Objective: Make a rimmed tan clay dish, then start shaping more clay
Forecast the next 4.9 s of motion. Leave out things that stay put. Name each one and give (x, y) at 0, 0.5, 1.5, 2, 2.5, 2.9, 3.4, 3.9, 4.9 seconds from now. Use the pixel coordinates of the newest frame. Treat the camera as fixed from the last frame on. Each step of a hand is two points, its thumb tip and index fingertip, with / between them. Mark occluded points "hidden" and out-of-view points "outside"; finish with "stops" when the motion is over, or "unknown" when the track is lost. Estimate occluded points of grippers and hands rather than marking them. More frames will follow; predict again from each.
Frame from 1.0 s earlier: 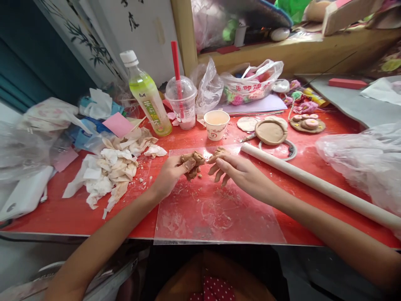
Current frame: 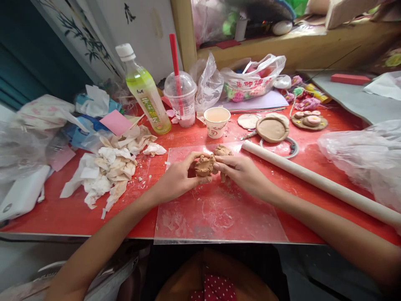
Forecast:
larger lump of tan clay: (205, 166) (203, 171) (201, 169) (191, 157) (202, 165) (201, 171) (201, 168) (205, 168) (206, 166)
left hand: (213, 179)/(212, 159) (199, 174)/(205, 169) (208, 173)/(207, 152) (192, 151)/(200, 144) (208, 175)/(209, 154) (204, 176)/(206, 168) (207, 166)/(202, 171) (198, 167)/(200, 172) (214, 179)/(207, 142)
right hand: (213, 164)/(214, 174) (205, 180)/(205, 173) (210, 175)/(193, 181) (219, 150)/(206, 162) (209, 172)/(200, 166) (211, 172)/(201, 169) (207, 180)/(203, 174) (205, 176)/(207, 174) (212, 168)/(203, 173)

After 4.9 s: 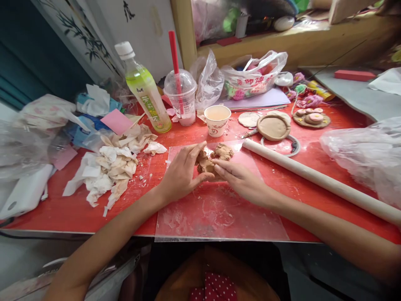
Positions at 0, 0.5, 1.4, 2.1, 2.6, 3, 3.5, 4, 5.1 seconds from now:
long pale wooden rolling pin: (318, 180) (318, 180) (318, 180) (318, 180) (318, 180) (318, 180) (318, 180) (318, 180) (294, 145)
left hand: (214, 178)/(208, 140) (204, 170)/(212, 154) (204, 167)/(212, 152) (210, 171)/(215, 164) (198, 169)/(214, 162) (192, 164)/(204, 171) (186, 167)/(204, 165) (188, 168)/(198, 170) (183, 166)/(196, 158)
right hand: (212, 167)/(203, 171) (211, 164)/(202, 178) (234, 141)/(225, 152) (228, 143)/(221, 154) (229, 140)/(218, 150) (214, 174)/(205, 167) (215, 171)/(204, 161) (214, 177)/(203, 168) (285, 143)/(284, 137)

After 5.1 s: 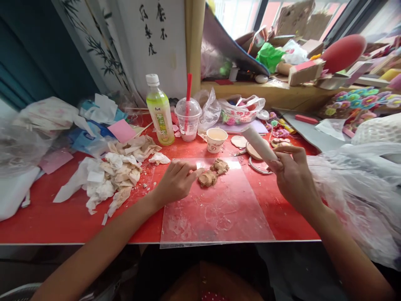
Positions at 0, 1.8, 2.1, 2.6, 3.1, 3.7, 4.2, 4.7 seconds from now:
long pale wooden rolling pin: (276, 163) (242, 139) (239, 106) (219, 98) (217, 120) (223, 123) (254, 114) (248, 132)
right hand: (270, 161)/(269, 157) (194, 155)/(191, 157) (223, 107)/(218, 102) (198, 109)/(201, 109) (208, 114)/(206, 109) (213, 116)/(215, 116) (224, 123)/(232, 124) (231, 133)/(240, 131)

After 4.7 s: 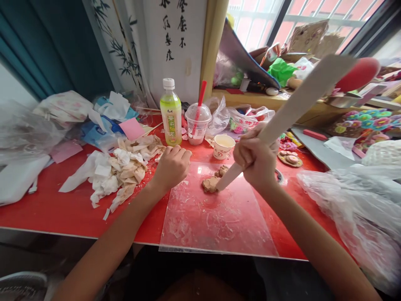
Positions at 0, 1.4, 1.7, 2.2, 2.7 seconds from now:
long pale wooden rolling pin: (264, 140) (239, 143) (232, 141) (256, 122) (229, 128)
right hand: (243, 140)/(253, 139) (231, 142)/(244, 142) (226, 141)/(237, 140) (222, 135)/(237, 135) (210, 137)/(222, 137)

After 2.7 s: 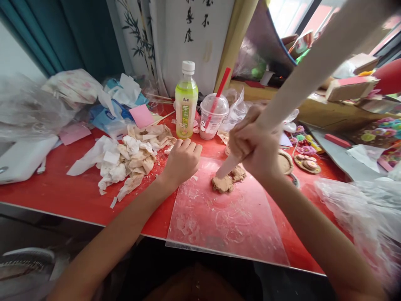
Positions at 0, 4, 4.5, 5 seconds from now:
long pale wooden rolling pin: (266, 123) hidden (264, 144) (274, 137)

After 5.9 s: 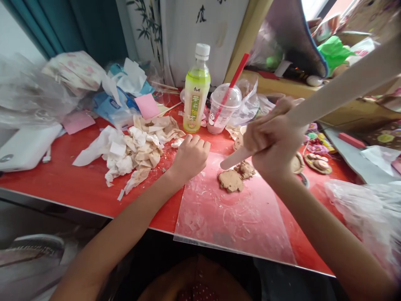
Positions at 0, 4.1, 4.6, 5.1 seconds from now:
long pale wooden rolling pin: (285, 124) hidden (286, 147) (257, 170)
left hand: (203, 152)/(203, 153) (203, 154)/(204, 156) (205, 155)/(205, 157) (204, 145)/(205, 140)

